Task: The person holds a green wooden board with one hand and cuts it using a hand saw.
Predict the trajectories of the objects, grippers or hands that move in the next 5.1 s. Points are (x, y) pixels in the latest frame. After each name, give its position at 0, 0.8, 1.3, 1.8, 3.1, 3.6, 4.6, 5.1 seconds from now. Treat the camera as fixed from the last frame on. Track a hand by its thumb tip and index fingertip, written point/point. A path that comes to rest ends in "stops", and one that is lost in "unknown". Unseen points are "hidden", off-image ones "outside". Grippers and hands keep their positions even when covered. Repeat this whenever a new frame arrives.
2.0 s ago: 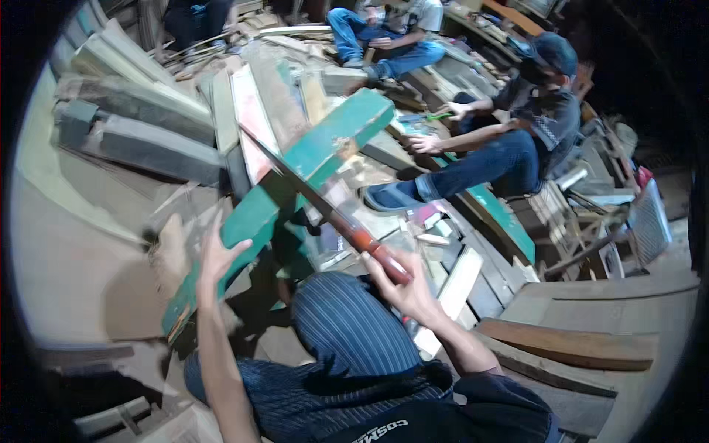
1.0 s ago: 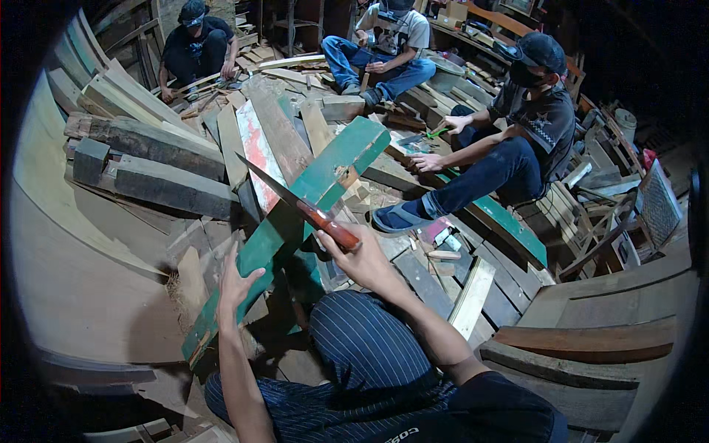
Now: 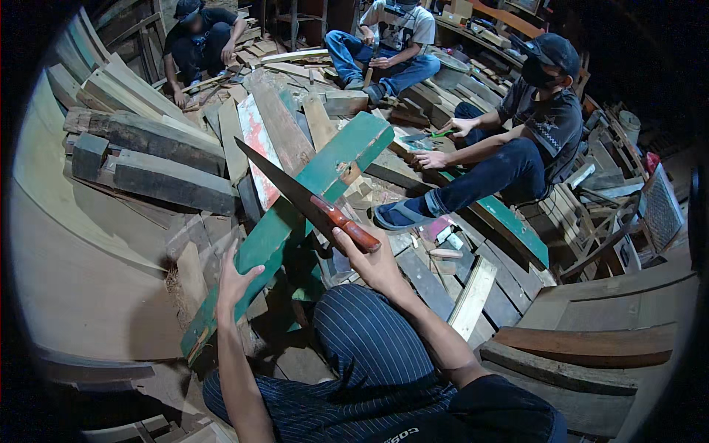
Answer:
hand saw with red-brown wooden handle: (305, 199) (345, 235) (292, 193) (356, 253) (354, 254) (288, 194) (286, 204) (331, 227)
left hand: (262, 270)/(235, 240) (272, 264)/(239, 233) (275, 265)/(241, 236) (272, 266)/(239, 237) (272, 268)/(239, 237) (273, 266)/(240, 235) (271, 268)/(240, 238) (263, 269)/(234, 236)
right hand: (338, 232)/(344, 246) (409, 290)/(415, 291) (323, 217)/(336, 224) (421, 319)/(424, 318) (417, 317)/(423, 316) (315, 225)/(330, 220) (304, 238)/(312, 230) (375, 276)/(381, 276)

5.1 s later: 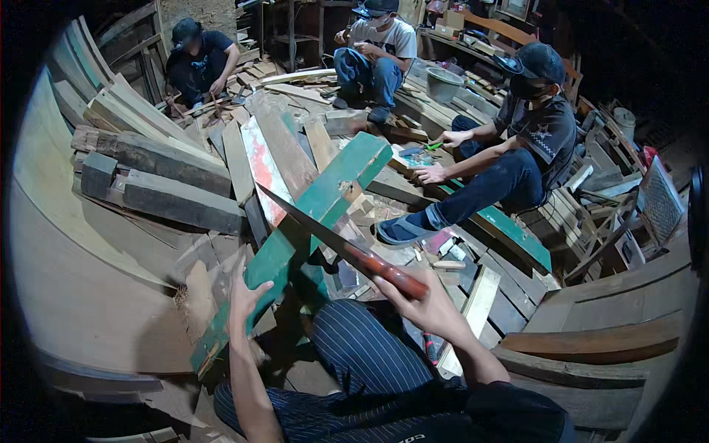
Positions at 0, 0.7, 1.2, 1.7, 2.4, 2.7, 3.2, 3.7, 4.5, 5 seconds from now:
hand saw with red-brown wooden handle: (337, 243) (300, 213) (305, 217) (309, 217) (307, 217) (308, 217) (313, 228) (375, 265) (278, 222) (345, 270)
right hand: (379, 287)/(385, 286) (326, 244)/(334, 243) (333, 247)/(339, 255) (338, 244)/(345, 255) (338, 245)/(345, 258) (339, 243)/(346, 259) (348, 253)/(356, 261) (443, 327)/(455, 316) (302, 245)/(315, 241) (406, 321)/(415, 311)

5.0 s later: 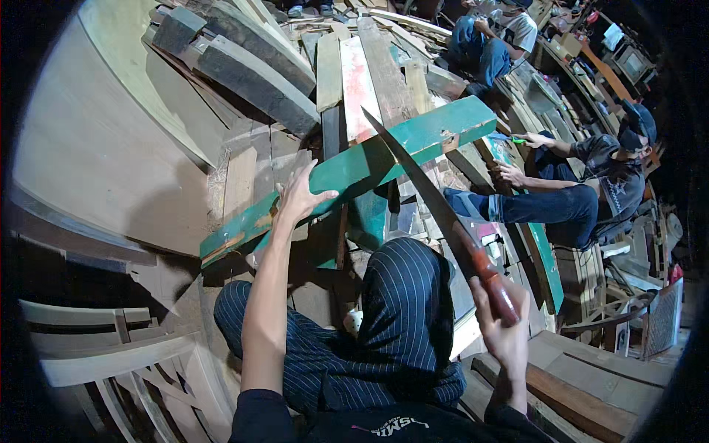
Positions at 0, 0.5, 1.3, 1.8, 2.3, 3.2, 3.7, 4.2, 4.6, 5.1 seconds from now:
hand saw with red-brown wooden handle: (440, 210) (419, 167) (425, 170) (425, 170) (424, 171) (427, 171) (428, 170) (424, 171) (421, 171) (434, 191)
right hand: (477, 284)/(484, 279) (430, 225)/(434, 222) (436, 227)/(437, 231) (436, 228)/(437, 231) (435, 227)/(436, 229) (438, 226)/(438, 230) (459, 240)/(465, 220) (464, 244)/(472, 229) (458, 232)/(464, 224) (478, 262)/(482, 253)

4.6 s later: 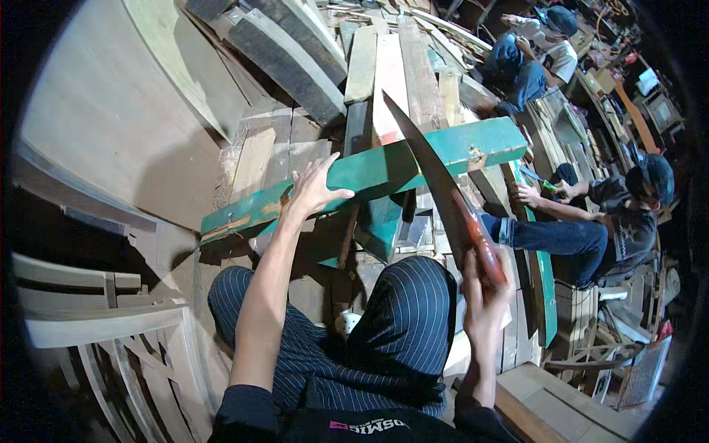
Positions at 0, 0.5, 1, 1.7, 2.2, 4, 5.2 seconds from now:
hand saw with red-brown wooden handle: (444, 190) (453, 213) (435, 150) (437, 160) (466, 225) (458, 155) (441, 184)
left hand: (353, 199)/(335, 155) (351, 197)/(332, 155) (355, 196)/(339, 153) (358, 197)/(342, 154) (350, 196)/(335, 150) (344, 187)/(343, 154) (348, 198)/(328, 153)
right hand: (470, 260)/(477, 252) (483, 293)/(488, 284) (457, 186)/(458, 181) (455, 209)/(461, 205) (495, 302)/(498, 288) (451, 197)/(465, 194) (463, 244)/(466, 237)

